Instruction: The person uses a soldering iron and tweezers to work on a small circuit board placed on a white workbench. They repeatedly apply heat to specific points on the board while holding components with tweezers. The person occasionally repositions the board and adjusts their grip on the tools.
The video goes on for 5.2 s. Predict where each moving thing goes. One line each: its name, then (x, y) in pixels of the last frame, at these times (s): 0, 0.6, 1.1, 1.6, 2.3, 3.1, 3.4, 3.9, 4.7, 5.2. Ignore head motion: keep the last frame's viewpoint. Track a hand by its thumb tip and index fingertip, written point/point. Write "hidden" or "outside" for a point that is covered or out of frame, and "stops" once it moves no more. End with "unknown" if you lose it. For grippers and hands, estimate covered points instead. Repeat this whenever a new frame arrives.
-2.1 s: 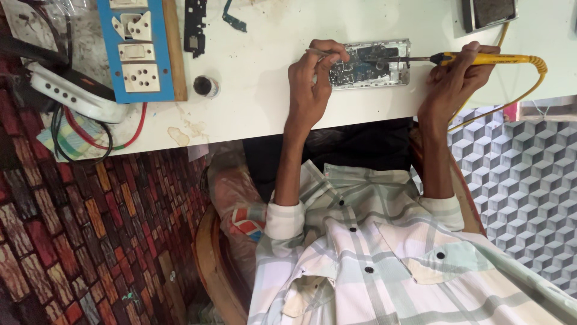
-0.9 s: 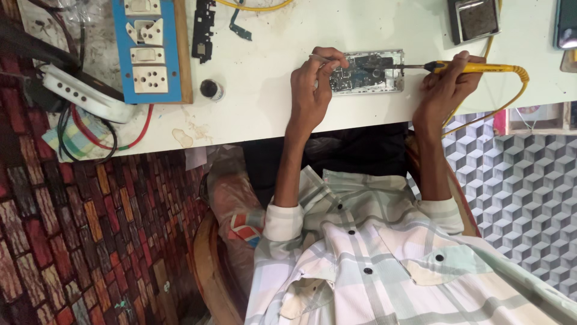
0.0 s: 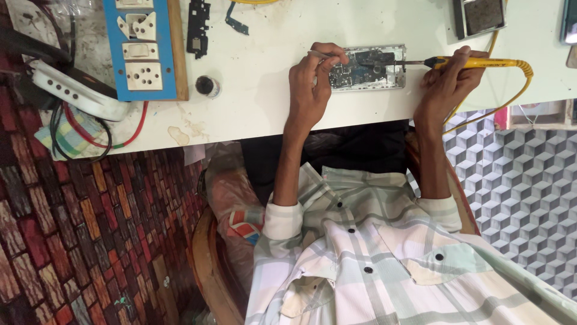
right hand: (468, 49)/(457, 60) (474, 51)/(459, 60) (476, 53)/(462, 60) (488, 60)/(479, 55) (487, 59)/(476, 56) (480, 56)/(470, 55) (482, 58)/(470, 57) (480, 58)/(470, 54) (482, 63)/(479, 54) (481, 67)/(484, 55)

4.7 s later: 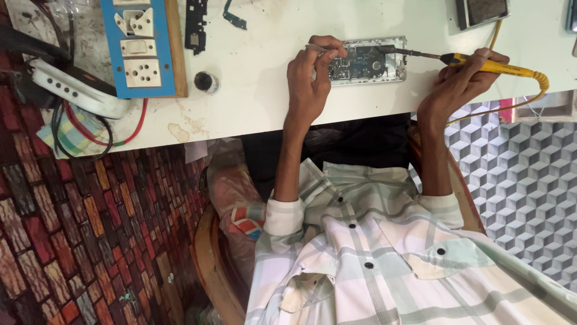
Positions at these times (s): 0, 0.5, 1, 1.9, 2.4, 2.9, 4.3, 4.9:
yellow soldering iron: (468, 61) (468, 63) (468, 66) (468, 68) (467, 67) (465, 67) (462, 73) (463, 72)
right hand: (486, 55)/(483, 46) (485, 58)/(488, 47) (488, 60)/(485, 51) (488, 62)/(482, 56) (486, 61)/(479, 55) (485, 61)/(478, 52) (473, 67)/(467, 65) (479, 69)/(474, 61)

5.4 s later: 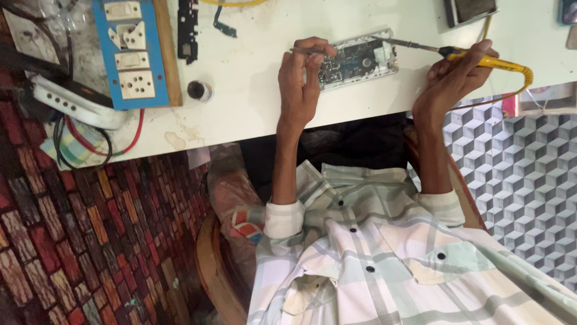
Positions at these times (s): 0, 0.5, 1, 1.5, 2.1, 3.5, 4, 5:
yellow soldering iron: (462, 55) (459, 58) (457, 60) (459, 59) (462, 57) (459, 66) stops
metal tweezers: (308, 51) (309, 53) (310, 54) (312, 56) (305, 55) (277, 26) (309, 55) (296, 47)
opened phone with exposed circuit board: (356, 60) (359, 61) (358, 60) (364, 60) (363, 61) (348, 58) (348, 56) (341, 52)
left hand: (320, 53)/(327, 48) (320, 52)/(328, 54) (319, 57)/(325, 61) (322, 56)/(329, 56) (312, 54)/(320, 45) (291, 20)/(296, 12) (337, 92)/(304, 47) (324, 76)/(300, 46)
right hand: (487, 47)/(469, 55) (482, 46)/(463, 54) (474, 50)/(463, 55) (472, 49)/(463, 54) (485, 49)/(466, 50) (487, 59)/(464, 68) (486, 54)/(467, 63) (485, 51)/(466, 63)

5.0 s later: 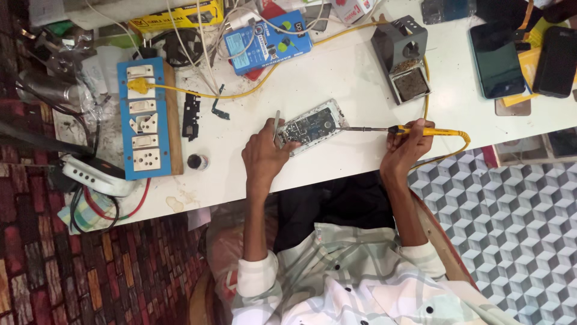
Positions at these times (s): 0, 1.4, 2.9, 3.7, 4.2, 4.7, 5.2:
yellow soldering iron: (408, 131) (412, 131) (401, 128) (401, 130) (400, 126) (397, 122) (396, 123)
metal tweezers: (276, 125) (298, 119) (310, 146) (295, 134) (298, 138) stops
opened phone with exposed circuit board: (311, 127) (321, 138) (328, 139) stops
left hand: (299, 145)/(279, 125) (319, 129)/(289, 122) (298, 139)/(304, 126) (298, 134)/(307, 132) (306, 138)/(309, 140) (300, 139)/(301, 141) (302, 141)/(303, 141)
right hand: (423, 121)/(412, 130) (428, 123)/(416, 129) (408, 116)/(403, 123) (408, 119)/(404, 124) (408, 116)/(403, 120) (404, 112)/(400, 117) (403, 111)/(400, 117)

